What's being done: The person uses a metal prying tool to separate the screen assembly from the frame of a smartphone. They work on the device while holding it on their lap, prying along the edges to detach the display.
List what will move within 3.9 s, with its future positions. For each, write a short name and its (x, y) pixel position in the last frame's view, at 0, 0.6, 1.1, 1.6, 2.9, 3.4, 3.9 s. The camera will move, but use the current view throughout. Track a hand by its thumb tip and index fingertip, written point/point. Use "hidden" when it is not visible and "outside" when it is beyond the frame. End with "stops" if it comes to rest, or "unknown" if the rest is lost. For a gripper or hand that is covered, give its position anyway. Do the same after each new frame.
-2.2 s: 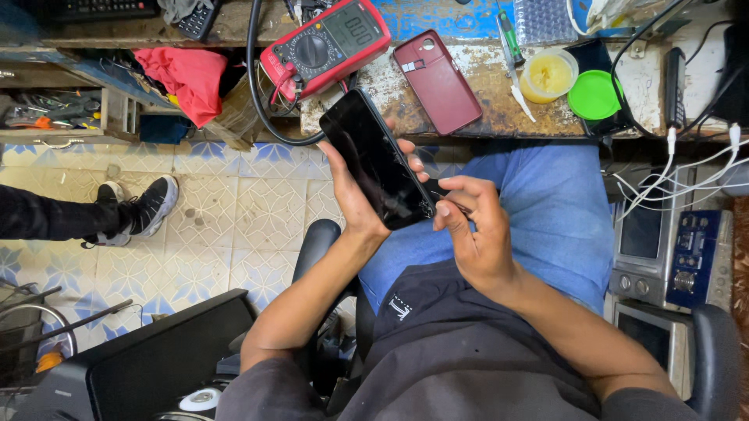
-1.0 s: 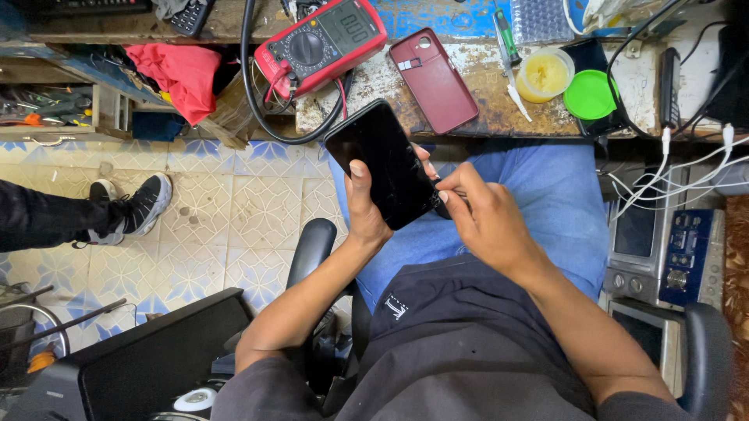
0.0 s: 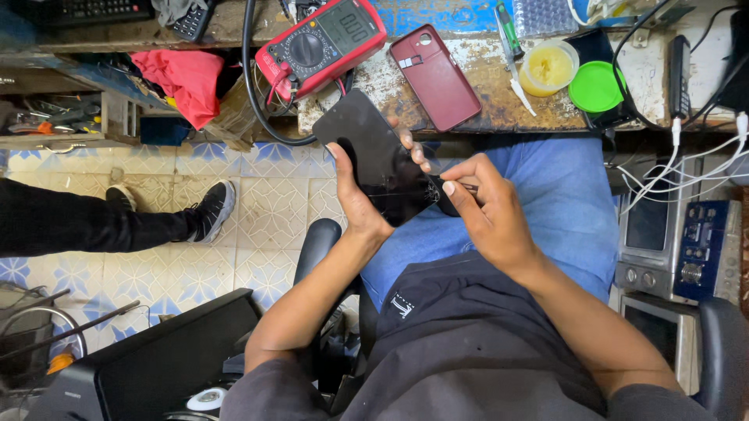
thin metal prying tool: (461, 186) (457, 199) (451, 187) (443, 181) (433, 194) stops
left hand: (331, 152)/(398, 126) (324, 145)/(392, 122) (334, 166)/(392, 128) (330, 155)/(387, 124) (326, 148)/(382, 121) (313, 148)/(383, 129) (321, 148)/(389, 129)
right hand: (452, 191)/(447, 186) (448, 201)/(441, 197) (446, 192)/(441, 189) (447, 190)/(439, 183) (443, 198)/(440, 199) stops

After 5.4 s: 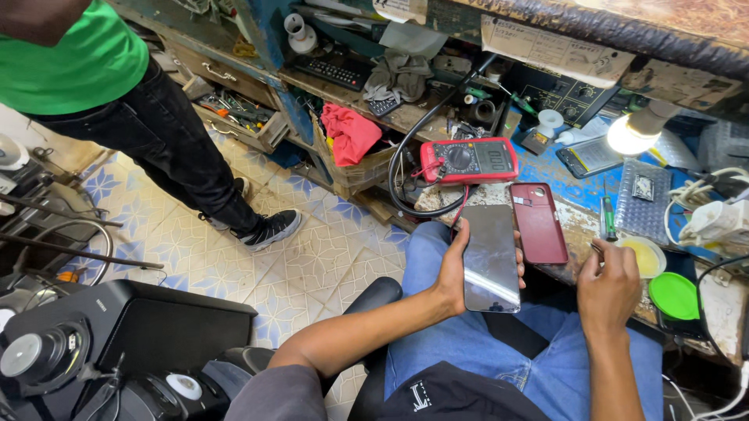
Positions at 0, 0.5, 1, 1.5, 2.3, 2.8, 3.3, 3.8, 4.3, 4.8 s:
thin metal prying tool: (597, 250) (587, 258) (587, 260) (587, 260) (590, 264) (589, 264) (589, 266) (589, 266) (589, 256) (587, 259)
right hand: (599, 263)/(596, 247) (587, 268)/(587, 254) (586, 267)/(586, 256) (588, 269)/(585, 257) (588, 269)/(585, 258) (587, 269)/(584, 258) (587, 269)/(584, 259) (589, 270)/(584, 259) (602, 297)/(588, 263) (601, 316)/(582, 304)

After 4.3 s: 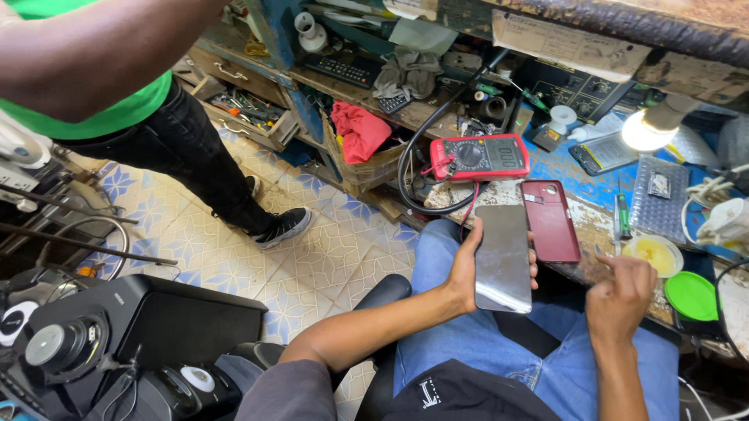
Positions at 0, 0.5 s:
right hand: (616, 297)/(601, 263) (615, 317)/(595, 304)

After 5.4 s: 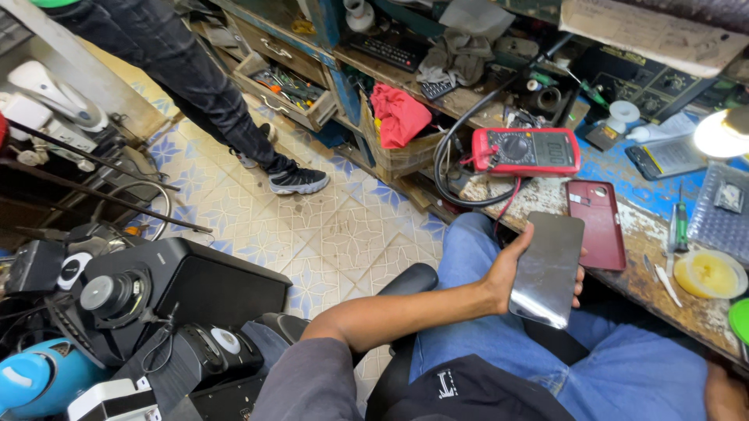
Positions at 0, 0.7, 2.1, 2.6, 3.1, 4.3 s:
black smartphone with cracked screen: (547, 269) (559, 264) (567, 269) (564, 271) (577, 273) (677, 308)
dark gray phone back housing: hidden hidden hidden hidden (548, 268) (568, 271)
left hand: (532, 228)/(585, 262) (533, 228)/(596, 248) (540, 234)/(601, 252) (539, 237)/(601, 255) (551, 238)/(601, 257) (544, 231)/(605, 253)
right hand: (716, 351)/(735, 361) (564, 330)/(585, 302) (593, 324)/(597, 309) (584, 329)/(586, 318) (597, 328)/(591, 320) (672, 351)/(645, 329)

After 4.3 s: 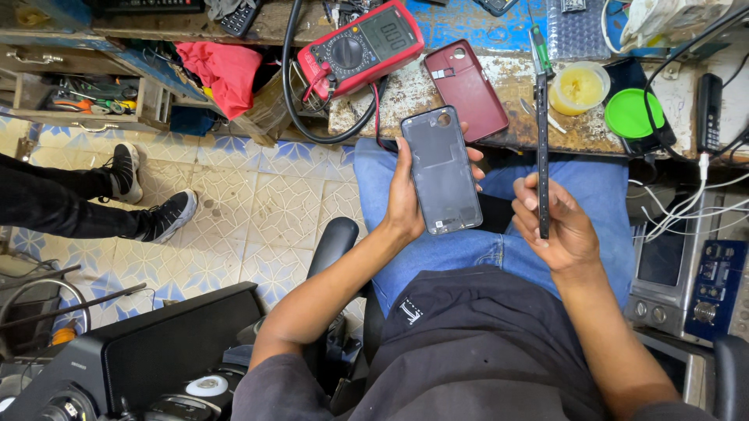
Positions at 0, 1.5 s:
black smartphone with cracked screen: (543, 157) (598, 168)
dark gray phone back housing: (441, 171) (508, 66)
left hand: (400, 144)/(467, 133) (492, 64)/(496, 63)
right hand: (551, 201)/(526, 190) (612, 207)/(597, 201)

